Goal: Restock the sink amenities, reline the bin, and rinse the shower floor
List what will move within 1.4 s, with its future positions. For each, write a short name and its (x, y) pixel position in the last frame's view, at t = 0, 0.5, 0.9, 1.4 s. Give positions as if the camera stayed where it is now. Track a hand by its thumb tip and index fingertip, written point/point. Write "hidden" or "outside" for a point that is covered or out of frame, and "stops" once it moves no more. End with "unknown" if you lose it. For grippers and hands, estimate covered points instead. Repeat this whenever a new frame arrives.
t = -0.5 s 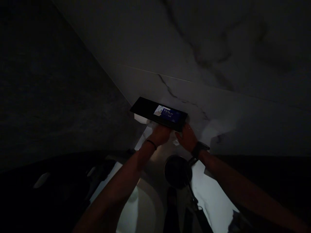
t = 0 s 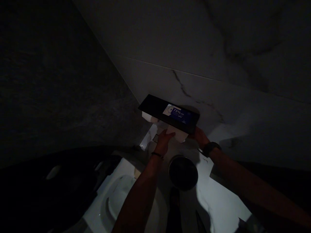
left hand: (175, 133)/(172, 130) (167, 139)/(163, 133) (178, 130)/(175, 136) (176, 131)/(173, 135)
right hand: (187, 129)/(186, 129) (177, 136)/(175, 136) (175, 140)/(174, 139) (199, 130)/(197, 129)

